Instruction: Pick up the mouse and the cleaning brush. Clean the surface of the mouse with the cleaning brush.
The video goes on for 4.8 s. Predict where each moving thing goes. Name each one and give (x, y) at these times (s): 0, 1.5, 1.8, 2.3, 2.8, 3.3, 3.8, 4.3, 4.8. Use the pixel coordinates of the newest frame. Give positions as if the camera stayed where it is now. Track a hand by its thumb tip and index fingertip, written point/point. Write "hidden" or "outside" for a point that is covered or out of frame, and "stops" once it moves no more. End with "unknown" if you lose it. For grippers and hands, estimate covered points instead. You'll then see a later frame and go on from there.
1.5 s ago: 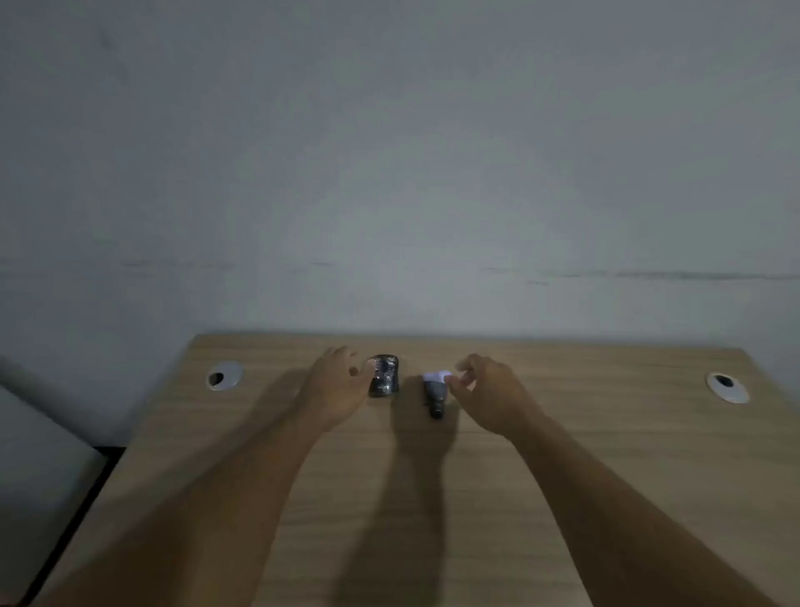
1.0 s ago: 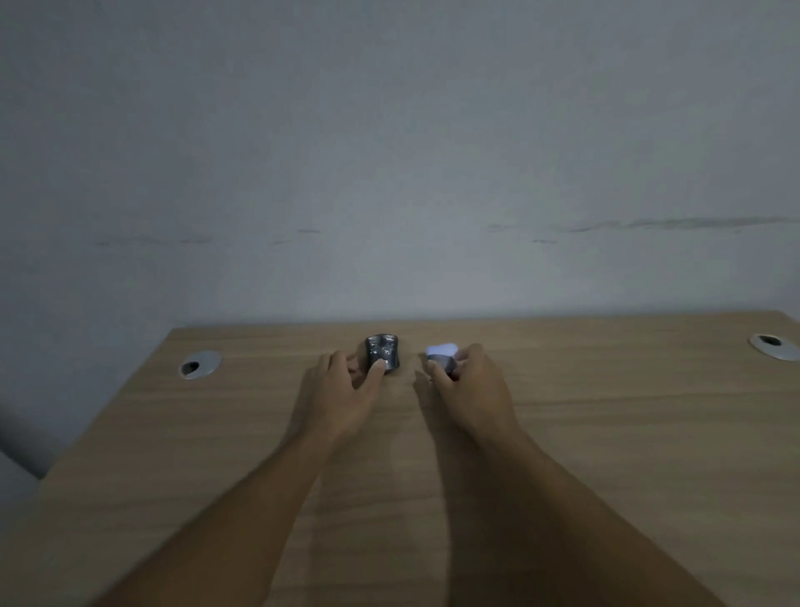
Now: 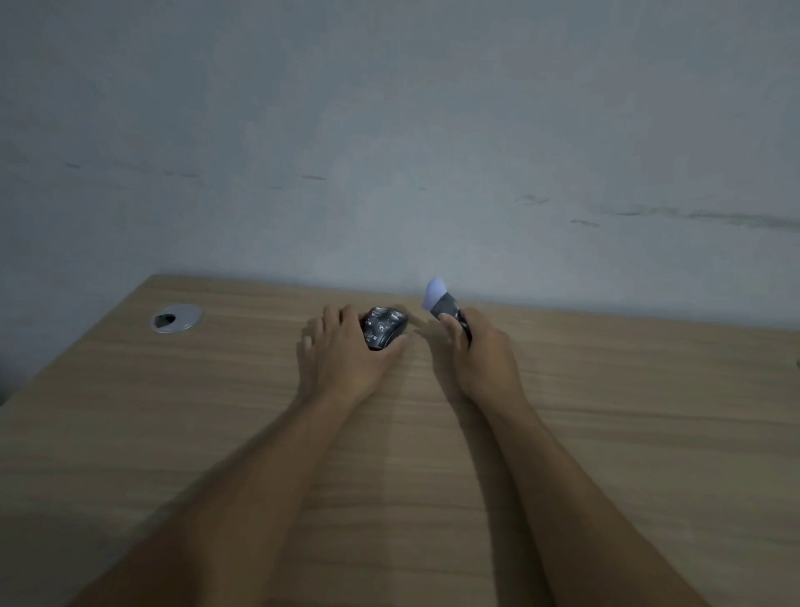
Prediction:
black computer mouse: (384, 327) (388, 307) (392, 311) stops
cleaning brush with lavender bristles: (446, 308) (436, 296) (443, 292) (446, 303) (445, 294) (448, 301) (434, 306) (446, 297) (445, 307)
left hand: (410, 334)/(366, 322) (403, 326)/(392, 297) (401, 331)/(389, 299) (403, 335)/(391, 301) (404, 333)/(391, 299) (406, 330)/(396, 304) stops
right hand: (449, 316)/(452, 331) (444, 282)/(457, 301) (452, 283)/(463, 302) (454, 289)/(466, 307) (453, 285)/(465, 300) (455, 284)/(469, 306) (440, 292)/(458, 310) (454, 282)/(467, 305) (450, 290)/(467, 310)

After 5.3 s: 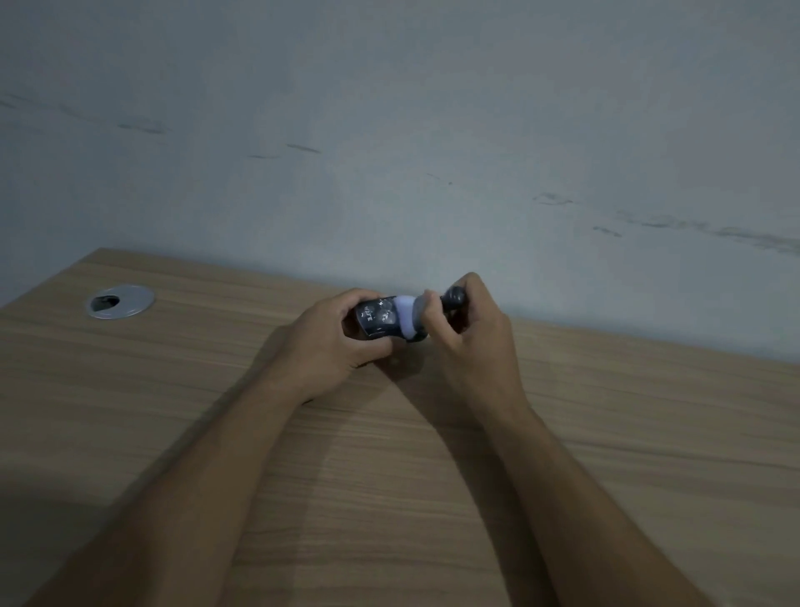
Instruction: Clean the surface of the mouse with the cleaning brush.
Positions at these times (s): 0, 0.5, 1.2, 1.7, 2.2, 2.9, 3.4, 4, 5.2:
black computer mouse: (386, 318) (391, 320) (374, 325) (390, 310) (388, 308) (402, 310) (385, 315) (389, 300) (386, 295)
cleaning brush with lavender bristles: (425, 310) (432, 293) (392, 309) (429, 296) (423, 290) (455, 286) (417, 298) (441, 294) (438, 298)
left hand: (400, 344)/(390, 304) (408, 345)/(393, 303) (374, 350)/(377, 330) (380, 343)/(386, 289) (369, 343)/(394, 274) (397, 337)/(400, 272) (399, 343)/(393, 295) (399, 325)/(383, 286) (400, 315)/(385, 283)
right hand: (432, 297)/(456, 318) (439, 278)/(461, 303) (399, 296)/(428, 314) (427, 286)/(456, 307) (433, 277)/(459, 303) (457, 269)/(478, 296) (420, 286)/(445, 308) (436, 284)/(460, 308) (437, 288)/(467, 312)

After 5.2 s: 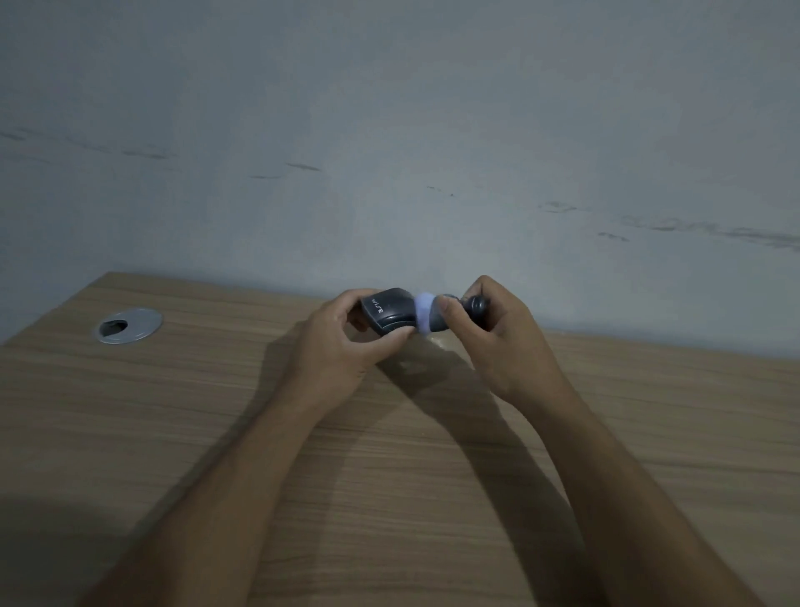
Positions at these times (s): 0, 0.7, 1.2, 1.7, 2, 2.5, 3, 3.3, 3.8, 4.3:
black computer mouse: (392, 310) (405, 316) (403, 315) (398, 314) (406, 314) (428, 320) (431, 321) (430, 322) (433, 314) (424, 313)
cleaning brush with lavender bristles: (445, 312) (464, 314) (438, 308) (435, 308) (441, 311) (450, 286) (467, 296) (463, 296) (483, 294) (459, 295)
left hand: (407, 331)/(391, 299) (412, 342)/(402, 290) (404, 342)/(402, 293) (381, 350)/(398, 294) (394, 342)/(412, 295) (424, 341)/(428, 297) (431, 349)/(435, 280) (425, 348)/(435, 282) (437, 339)/(427, 306) (446, 333)/(431, 312)
right hand: (444, 302)/(475, 326) (464, 303)/(492, 326) (438, 297)/(470, 321) (435, 300)/(473, 319) (434, 317)/(470, 326) (448, 287)/(486, 303) (470, 285)/(503, 306) (468, 287)/(503, 306) (487, 282)/(517, 304) (458, 283)/(489, 307)

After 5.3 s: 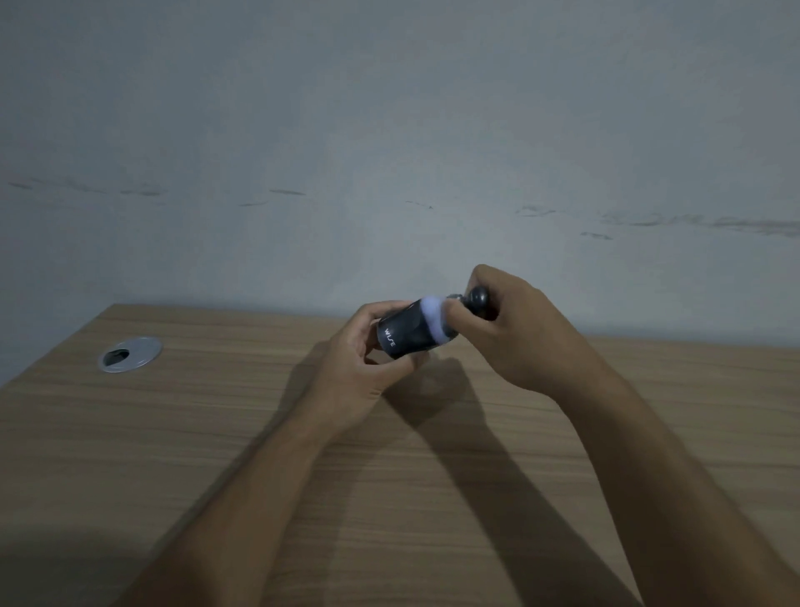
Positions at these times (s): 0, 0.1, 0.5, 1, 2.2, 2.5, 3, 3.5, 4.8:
black computer mouse: (410, 329) (414, 327) (399, 325) (395, 339) (409, 344) (414, 340) (408, 330) (419, 347) (420, 346)
cleaning brush with lavender bristles: (454, 312) (460, 305) (445, 309) (410, 330) (448, 328) (457, 314) (464, 361) (452, 327) (465, 325)
left hand: (421, 356)/(405, 308) (422, 356)/(405, 307) (419, 355)/(393, 304) (403, 366)/(400, 332) (431, 372)/(420, 326) (436, 355)/(419, 331) (406, 331)/(405, 331) (423, 345)/(413, 345) (443, 372)/(417, 325)
right hand: (451, 303)/(486, 317) (455, 294)/(490, 310) (444, 300)/(477, 317) (412, 324)/(449, 342) (447, 314)/(482, 335) (460, 298)/(492, 326) (456, 339)/(497, 355) (450, 313)/(493, 338) (455, 311)/(498, 329)

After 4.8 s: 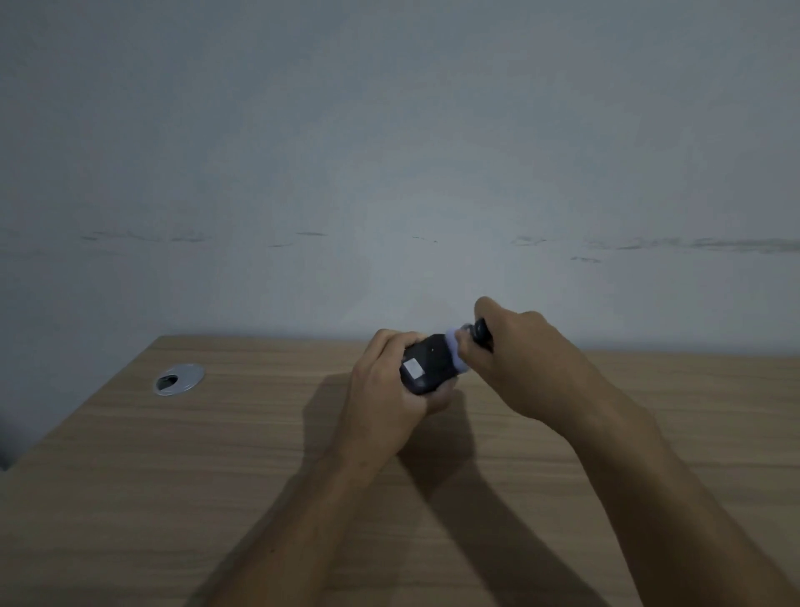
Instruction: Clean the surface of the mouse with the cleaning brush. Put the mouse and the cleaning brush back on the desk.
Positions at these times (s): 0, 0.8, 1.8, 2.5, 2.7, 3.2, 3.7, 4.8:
black computer mouse: (430, 363) (432, 354) (439, 364) (440, 356) (441, 356) (442, 357) (429, 341) (398, 376)
cleaning brush with lavender bristles: (466, 343) (457, 318) (472, 343) (486, 330) (481, 327) (483, 329) (481, 328) (475, 385)
left hand: (451, 386)/(427, 345) (427, 352)/(435, 344) (442, 392)/(432, 340) (430, 370)/(440, 329) (416, 368)/(440, 336) (416, 371)/(443, 344) (437, 371)/(414, 326) (417, 387)/(377, 376)
right hand: (457, 332)/(494, 346) (462, 303)/(483, 336) (471, 333)/(506, 354) (487, 308)/(510, 342) (487, 306)/(501, 344) (492, 311)/(490, 355) (482, 308)/(510, 340) (478, 377)/(481, 388)

